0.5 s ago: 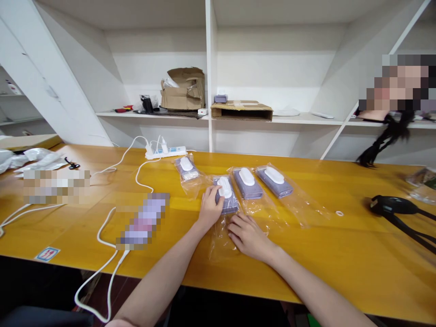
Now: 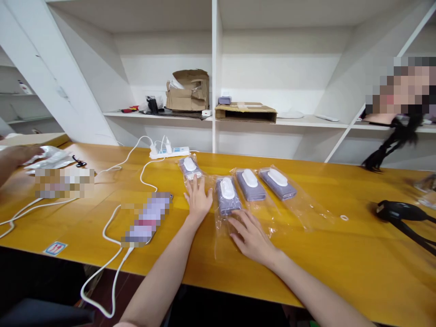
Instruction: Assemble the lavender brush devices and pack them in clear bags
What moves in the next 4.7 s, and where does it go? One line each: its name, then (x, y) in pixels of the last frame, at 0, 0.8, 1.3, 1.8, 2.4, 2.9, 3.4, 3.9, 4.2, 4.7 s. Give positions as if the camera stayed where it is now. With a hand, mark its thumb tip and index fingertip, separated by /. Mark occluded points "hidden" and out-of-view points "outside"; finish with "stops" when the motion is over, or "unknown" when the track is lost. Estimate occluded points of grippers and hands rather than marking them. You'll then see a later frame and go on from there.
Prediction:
lavender brush device: (191, 169) (191, 173) (192, 174) (195, 177) (199, 181) (213, 172) (205, 176) (199, 175) (210, 179) (209, 180)
clear plastic bag: (192, 173) (194, 178) (195, 180) (198, 185) (201, 193) (217, 187) (215, 191) (206, 191) (217, 197) (217, 196)
lavender brush device in clear bag: (228, 195) (229, 191) (228, 192) (230, 192) (231, 192) (232, 193) (235, 194) (226, 179) (225, 172) (225, 172)
small white roller: hidden hidden hidden hidden (206, 192) (226, 188) (220, 187) (214, 185) (223, 193) (224, 193)
left hand: (210, 189)/(205, 177) (206, 190)/(206, 192) (198, 193)/(195, 179) unknown
right hand: (235, 232)/(228, 221) (240, 223)/(227, 205) (244, 217)/(232, 208) (237, 220)/(227, 214) (234, 225)/(225, 217) (248, 215)/(241, 204) (249, 222)/(244, 205) (225, 215)/(223, 198) (231, 203)/(227, 188) (244, 222)/(234, 218)

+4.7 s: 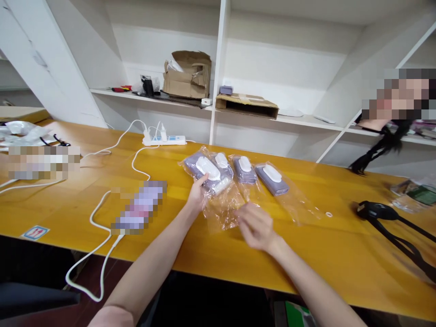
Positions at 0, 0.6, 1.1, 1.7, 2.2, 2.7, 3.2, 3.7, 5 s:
lavender brush device: (206, 171) (207, 171) (209, 177) (224, 190) (228, 191) (238, 192) (251, 189) (237, 211) (232, 221)
clear plastic bag: (214, 188) (216, 184) (219, 187) (208, 172) (205, 167) (193, 177) (200, 178) (198, 167) (198, 167)
small white roller: (221, 185) (225, 184) (223, 193) (243, 211) (254, 203) (263, 195) (261, 198) (260, 201) hidden
clear plastic cap: hidden hidden hidden hidden hidden hidden hidden (263, 201) (256, 207)
left hand: (209, 174)/(210, 170) (207, 173)/(209, 168) (199, 173)/(208, 167) (199, 170)/(205, 165) (214, 179)/(213, 180) (192, 177)/(189, 174) (208, 176)/(202, 172) (216, 180)/(218, 179) (237, 202)/(233, 215)
right hand: (240, 215)/(229, 210) (236, 207)/(225, 203) (242, 212)/(236, 204) (237, 204)/(239, 207) (239, 202)/(241, 206) (260, 193)/(263, 198) (275, 190)/(276, 193) (256, 202)/(253, 200) (249, 194)/(247, 206)

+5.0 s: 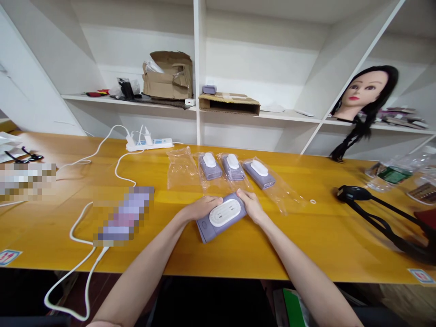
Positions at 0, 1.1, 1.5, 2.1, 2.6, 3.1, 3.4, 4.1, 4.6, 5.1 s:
lavender brush device: (221, 217) (215, 190) (219, 190) (223, 190) (222, 190) (216, 194) (213, 199) (218, 200) (225, 226) (221, 235)
small white roller: hidden (218, 163) (218, 162) (220, 163) (219, 163) (207, 169) (198, 175) (219, 170) (244, 195) (242, 207)
clear plastic cap: (243, 201) (248, 209) (250, 210) (254, 212) stops
left hand: (225, 198)/(222, 211) (207, 179)/(214, 179) (209, 180)/(216, 180) (212, 186)/(215, 182) (210, 186)/(213, 181) (201, 179)/(209, 179) (197, 176)/(200, 176) (212, 181)/(226, 189) (229, 202)/(234, 208) (234, 203)/(237, 210)
right hand: (236, 190)/(236, 201) (243, 219)/(246, 209) (239, 203)/(237, 189) (222, 215)/(224, 208) (219, 216)/(223, 208) (220, 222)/(220, 211) (222, 224)/(218, 209) (226, 221)/(228, 227) (245, 188)/(240, 190) (233, 198)/(235, 206)

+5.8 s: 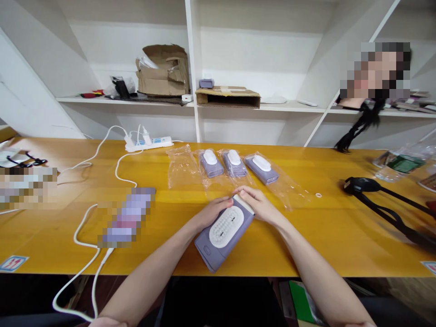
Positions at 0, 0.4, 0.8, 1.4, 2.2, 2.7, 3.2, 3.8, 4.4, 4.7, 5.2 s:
lavender brush device: (224, 233) (227, 236) (226, 234) (218, 213) (220, 215) (224, 207) (212, 196) (211, 197) (224, 184) (227, 180) (220, 186)
small white roller: (244, 203) (247, 205) (251, 191) (272, 205) stops
left hand: (235, 201)/(233, 209) (237, 204)/(235, 211) (234, 199)/(236, 206) (218, 182)/(221, 195) (219, 184)/(227, 194) (210, 182)/(216, 185) (189, 181)/(193, 177) (188, 185)/(192, 178) (199, 180)/(203, 169) (231, 197)/(226, 186) (209, 187)/(227, 184)
right hand: (236, 194)/(235, 199) (237, 196)/(241, 203) (251, 177)/(251, 186) (262, 197)/(266, 199) (245, 190)/(241, 184) (224, 218)/(231, 179) (219, 219)/(219, 207) (218, 224)/(222, 214) (225, 207)/(230, 199) (224, 208)/(232, 198) (225, 211)/(227, 193)

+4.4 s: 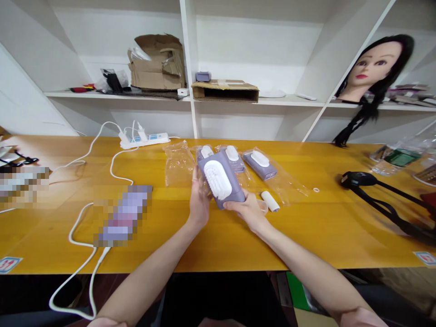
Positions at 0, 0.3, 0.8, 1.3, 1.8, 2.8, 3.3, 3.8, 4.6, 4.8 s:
lavender brush device: (221, 180) (225, 176) (218, 183) (224, 189) (223, 190) (221, 187) (216, 182) (218, 179) (227, 176) (229, 176)
left hand: (196, 177)/(200, 166) (229, 194)/(224, 183) (206, 183)/(225, 181) (209, 189)/(233, 191) (209, 193)/(233, 193) (209, 187)/(232, 189) (202, 178)/(228, 181) (221, 190)/(226, 189) (234, 200)/(226, 176) (234, 201)/(225, 173)
right hand: (223, 203)/(228, 196) (222, 204)/(231, 195) (223, 207)/(225, 189) (223, 219)/(224, 195) (225, 220)/(224, 197) (224, 213)/(223, 193) (225, 206)/(224, 193) (215, 213)/(223, 186) (234, 194)/(234, 196) (233, 194)/(233, 192)

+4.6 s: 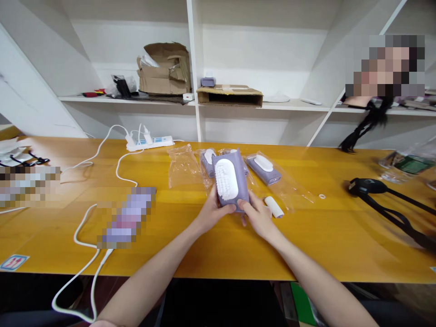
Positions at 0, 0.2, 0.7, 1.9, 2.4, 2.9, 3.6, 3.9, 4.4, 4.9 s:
lavender brush device: (230, 180) (233, 181) (233, 184) (235, 203) (240, 219) (232, 189) (227, 180) (228, 181) (227, 182) (232, 187)
right hand: (238, 198)/(237, 200) (236, 199)/(236, 196) (226, 213)/(232, 192) (229, 215)/(234, 190) (229, 225)/(235, 189) (233, 213)/(231, 191) (233, 209)/(230, 192) (232, 205)/(231, 195) (232, 204)/(229, 197) (231, 205)/(237, 180)

